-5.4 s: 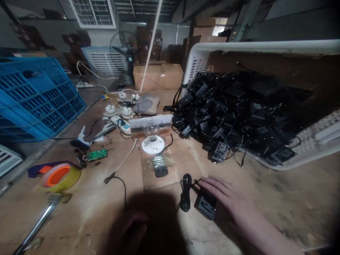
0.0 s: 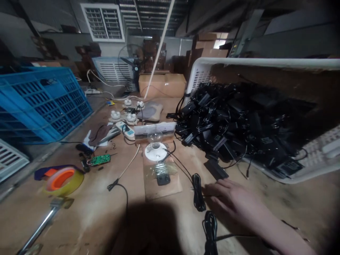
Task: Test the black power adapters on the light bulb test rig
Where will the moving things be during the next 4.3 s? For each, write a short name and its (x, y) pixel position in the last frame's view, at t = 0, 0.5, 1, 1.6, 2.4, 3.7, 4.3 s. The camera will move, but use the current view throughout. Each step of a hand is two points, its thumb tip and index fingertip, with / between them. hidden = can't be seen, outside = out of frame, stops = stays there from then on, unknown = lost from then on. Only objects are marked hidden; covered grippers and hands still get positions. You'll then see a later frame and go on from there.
black power adapter: (215, 169) (217, 171) (218, 171) (217, 170) (215, 175) (191, 182) (172, 188)
black and white test lead: (124, 188) (119, 187) (126, 189) (115, 182) (117, 180) (121, 184) (121, 183)
right hand: (212, 193)/(206, 191) (173, 177)/(168, 177) (173, 210)/(168, 215) (195, 206)/(191, 200) (185, 219)/(181, 214) (196, 182)/(195, 167) (176, 188)/(174, 172)

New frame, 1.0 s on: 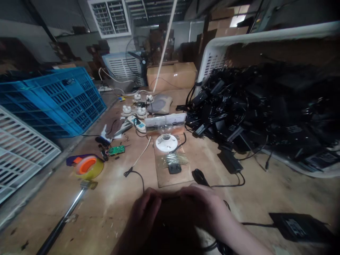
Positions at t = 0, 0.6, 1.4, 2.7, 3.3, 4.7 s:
black power adapter: (230, 161) (229, 161) (227, 166) (202, 172) (182, 177) (181, 173)
black and white test lead: (140, 175) (129, 169) (131, 168) (134, 172) stops
left hand: (159, 198)/(160, 204) (176, 209)/(174, 190) (190, 201)/(192, 204) (158, 207)/(160, 204) (160, 210)/(161, 217) (162, 210)/(160, 213)
right hand: (184, 195)/(179, 199) (206, 194)/(201, 188) (196, 205)/(192, 201) (207, 170)/(205, 157) (186, 176)/(184, 162) (177, 175)/(183, 164)

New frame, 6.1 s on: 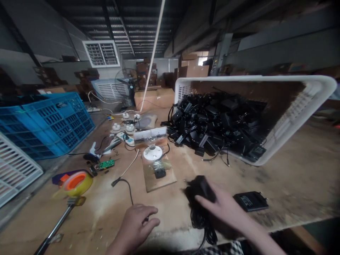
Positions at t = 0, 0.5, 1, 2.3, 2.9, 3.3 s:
black power adapter: (202, 190) (217, 187) stops
black power adapter: hidden hidden (193, 159) (196, 161) (166, 173) (163, 176)
black and white test lead: (127, 183) (126, 183) (127, 183) (135, 184) (132, 185) (131, 185)
right hand: (197, 198)/(197, 188) (200, 122)/(202, 123) (193, 178)/(190, 181) (171, 187)/(171, 171) (166, 176)/(172, 160) (161, 179)/(169, 163)

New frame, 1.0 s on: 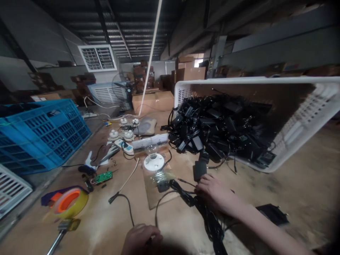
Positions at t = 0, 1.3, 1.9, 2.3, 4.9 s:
black power adapter: (200, 171) (204, 173) (172, 189) (169, 192) (220, 181)
black and white test lead: (127, 198) (136, 200) stops
left hand: (159, 235)/(158, 238) (165, 228)/(169, 238) (148, 236)/outside (145, 239)/(147, 247) unknown
right hand: (201, 192)/(197, 196) (178, 205)/(177, 186) (171, 192)/(176, 171) (166, 195)/(173, 174) (199, 146)/(197, 139)

